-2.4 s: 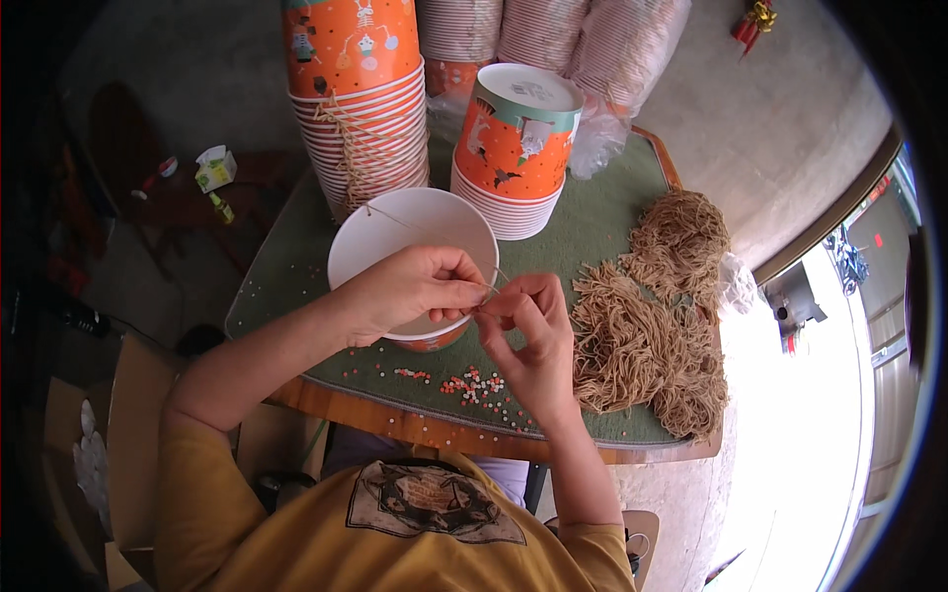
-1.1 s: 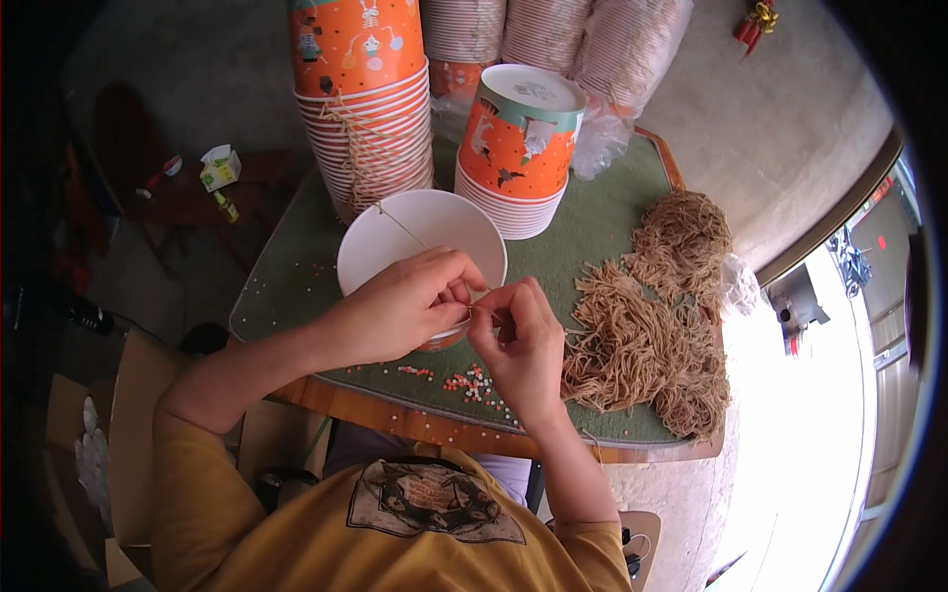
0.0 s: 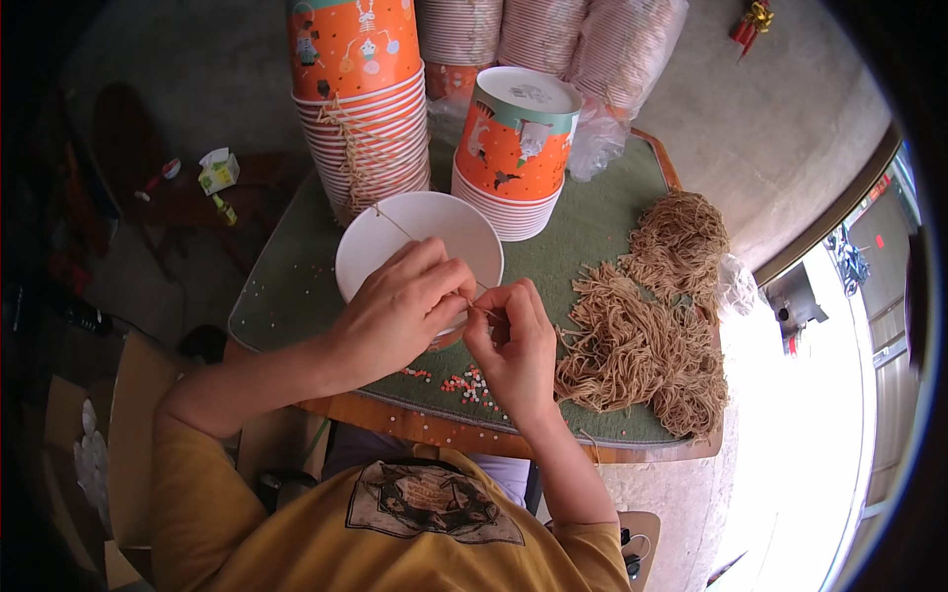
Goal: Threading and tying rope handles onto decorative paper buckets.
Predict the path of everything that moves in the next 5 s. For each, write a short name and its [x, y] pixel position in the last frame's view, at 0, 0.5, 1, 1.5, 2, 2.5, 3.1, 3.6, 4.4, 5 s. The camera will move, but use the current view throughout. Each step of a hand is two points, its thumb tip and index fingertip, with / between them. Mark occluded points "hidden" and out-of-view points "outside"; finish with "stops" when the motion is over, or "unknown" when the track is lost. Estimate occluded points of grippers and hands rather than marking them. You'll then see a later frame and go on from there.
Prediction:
orange and green paper bucket: [419, 260] [418, 260] [418, 261] [418, 261] [418, 262] [412, 259] [450, 253] [450, 253] [402, 229] outside
strand of tan twine: [403, 231] [407, 233] [405, 231] [403, 234] [405, 239] [395, 229] [470, 272] [472, 259] [522, 145] [328, 99]
left hand: [457, 300]/[455, 295] [466, 304]/[465, 287] [471, 305]/[476, 269] [471, 306]/[475, 272] [468, 315]/[487, 276] [452, 292]/[469, 263] [442, 332]/[451, 334] [422, 306]/[438, 315] [324, 354]/[257, 184] outside
right hand: [472, 316]/[487, 310] [478, 309]/[492, 306] [487, 317]/[499, 306] [484, 318]/[494, 307] [487, 317]/[491, 319] [472, 342]/[476, 333] [452, 362]/[459, 348] [440, 366]/[440, 359] [534, 178]/[527, 188] outside

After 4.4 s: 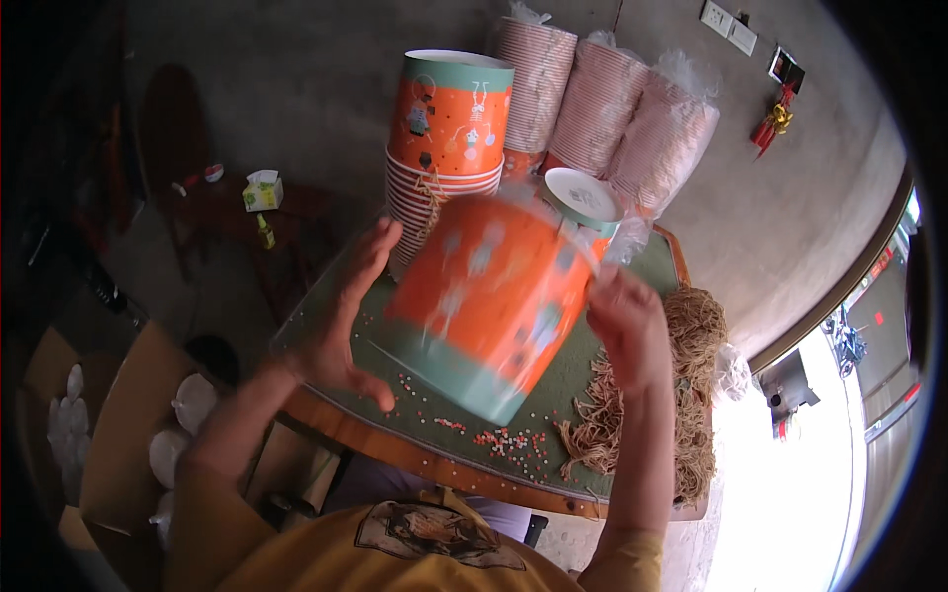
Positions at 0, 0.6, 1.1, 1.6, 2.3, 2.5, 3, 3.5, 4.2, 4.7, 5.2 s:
orange and green paper bucket: [486, 303] [457, 49] [453, 104] [455, 104] [449, 121] stops
orange and green paper bucket: [581, 207] [581, 207] [581, 207] [581, 207] [569, 218] [589, 212] [708, 233] [556, 330] [502, 324] [498, 328] [494, 324]
strand of tan twine: [581, 249] [425, 171] [425, 171] [425, 171] hidden hidden hidden hidden hidden hidden hidden
strand of tan twine: hidden hidden hidden hidden hidden hidden hidden hidden [610, 432] [564, 452] [560, 460]
left hand: [403, 395]/[386, 240] [449, 21]/outside [403, 117]/[363, 74] [413, 138]/[396, 86] [511, 282]/[496, 231] [533, 251]/[516, 231] [642, 249]/[647, 242] [550, 374]/[555, 361] [509, 386]/[538, 362] [459, 422]/[444, 408] [493, 376]/[510, 360]
right hand: [594, 281]/[586, 287] [532, 66]/[524, 66] [501, 141]/[502, 138] [485, 153]/[503, 141] [584, 220]/[597, 203] [614, 212]/[629, 197] [733, 272]/[747, 269] [580, 406]/[586, 408] [520, 380]/[522, 377] [466, 417]/[459, 420] [513, 381]/[521, 383]

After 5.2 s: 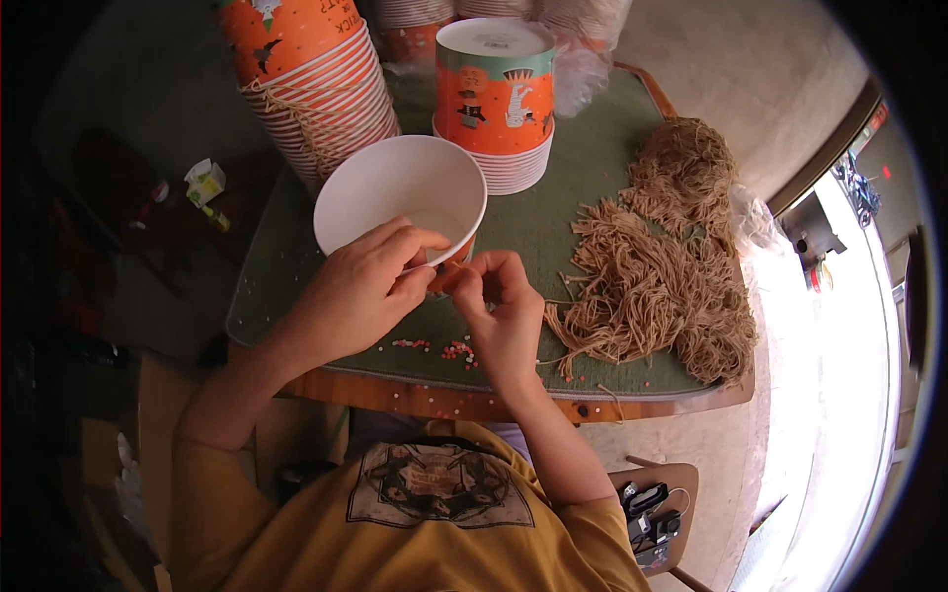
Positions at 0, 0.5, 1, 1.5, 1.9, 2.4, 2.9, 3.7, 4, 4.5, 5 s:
strand of tan twine: [548, 361] [545, 361] [454, 231] [467, 245] [478, 237] [494, 244] [483, 256] [488, 258] [487, 264] [485, 261] [484, 269]
left hand: [424, 276]/[438, 249] [441, 251]/[448, 250] [441, 225]/[444, 211] [451, 226]/[455, 220] [471, 240]/[475, 246] [483, 241]/[481, 263] [470, 239]/[483, 239] [470, 260]/[481, 230] [461, 266]/[471, 249] [462, 273]/[462, 268] [461, 264]/[460, 255]
right hand: [460, 273]/[473, 272] [457, 265]/[471, 266] [453, 248]/[458, 240] [488, 240]/[499, 239] [480, 214]/[480, 225] [500, 255]/[510, 249] [485, 279]/[488, 269] [483, 266]/[497, 262] [478, 270]/[494, 266] [480, 265]/[488, 266] [475, 278]/[487, 275]

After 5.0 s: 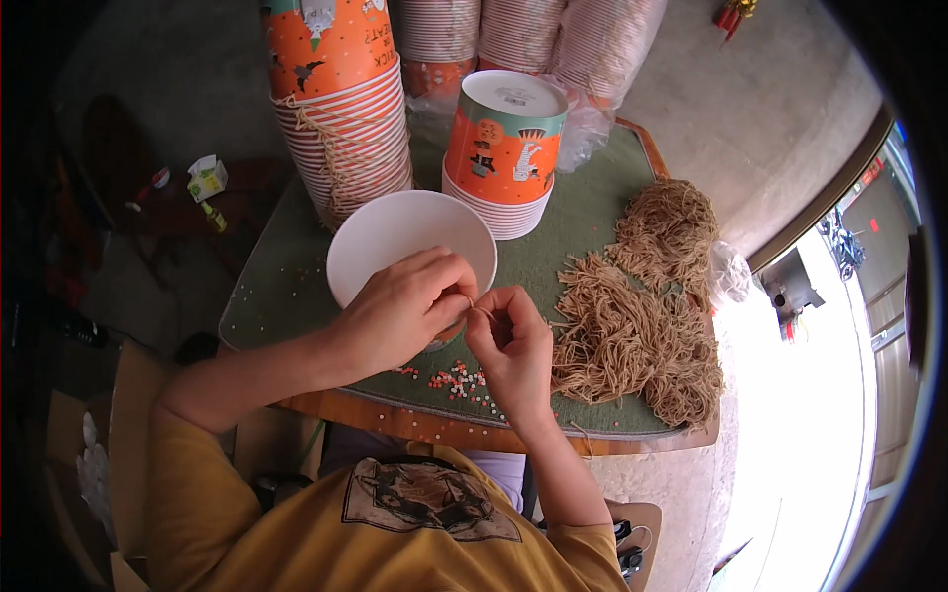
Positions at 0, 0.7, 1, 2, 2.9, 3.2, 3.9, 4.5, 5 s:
orange and green paper bucket: [412, 260] [410, 260] [410, 260] [411, 260] [411, 262] [409, 245] [413, 229] [412, 266] [401, 265]
strand of tan twine: [478, 309] [479, 295] [479, 297] [482, 302] [449, 347] [418, 353] [386, 345] [496, 261] [481, 273]
left hand: [459, 302]/[459, 294] [462, 293]/[471, 274] [469, 297]/[479, 272] [470, 311]/[490, 270] [432, 357]/[430, 336] [425, 314]/[432, 325] [379, 285]/[393, 289] [356, 248]/[339, 249] [461, 388]/[447, 386]
right hand: [469, 316]/[480, 315] [483, 302]/[485, 304] [479, 305]/[482, 305] [481, 311]/[492, 306] [437, 376]/[432, 374] [415, 388]/[420, 383] [394, 385]/[397, 377] [588, 277]/[570, 304] [542, 286]/[521, 305]

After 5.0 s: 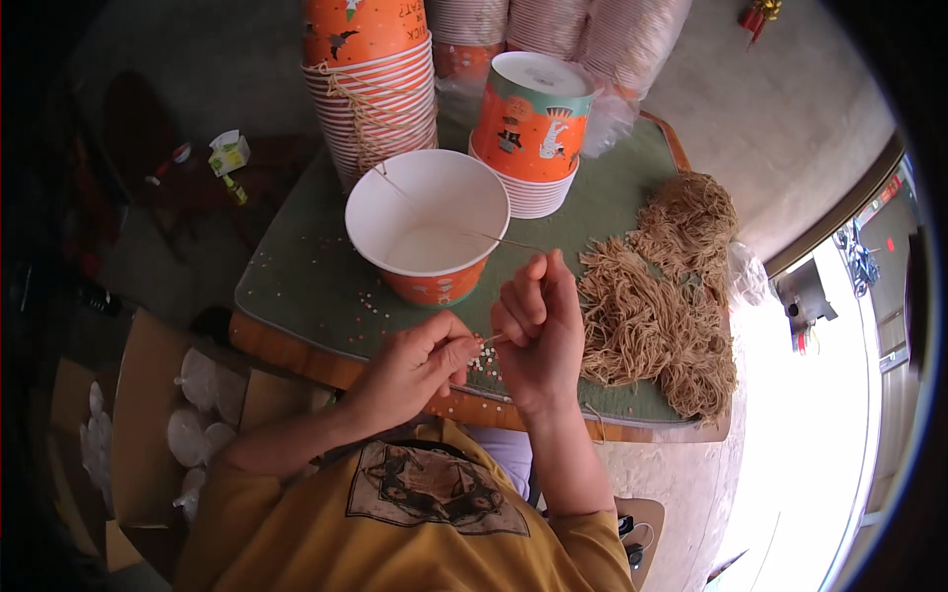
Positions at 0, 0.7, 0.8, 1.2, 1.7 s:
strand of tan twine: [507, 241] [488, 266] [515, 252] [500, 241] [497, 241]
left hand: [479, 357]/[465, 357] [460, 282]/[449, 259] [459, 276]/[453, 253] [432, 268]/[442, 254] [437, 275]/[447, 261]
right hand: [567, 257]/[546, 272] [520, 309]/[526, 307] [567, 278]/[571, 279] [481, 307]/[487, 298] [469, 300]/[479, 299]

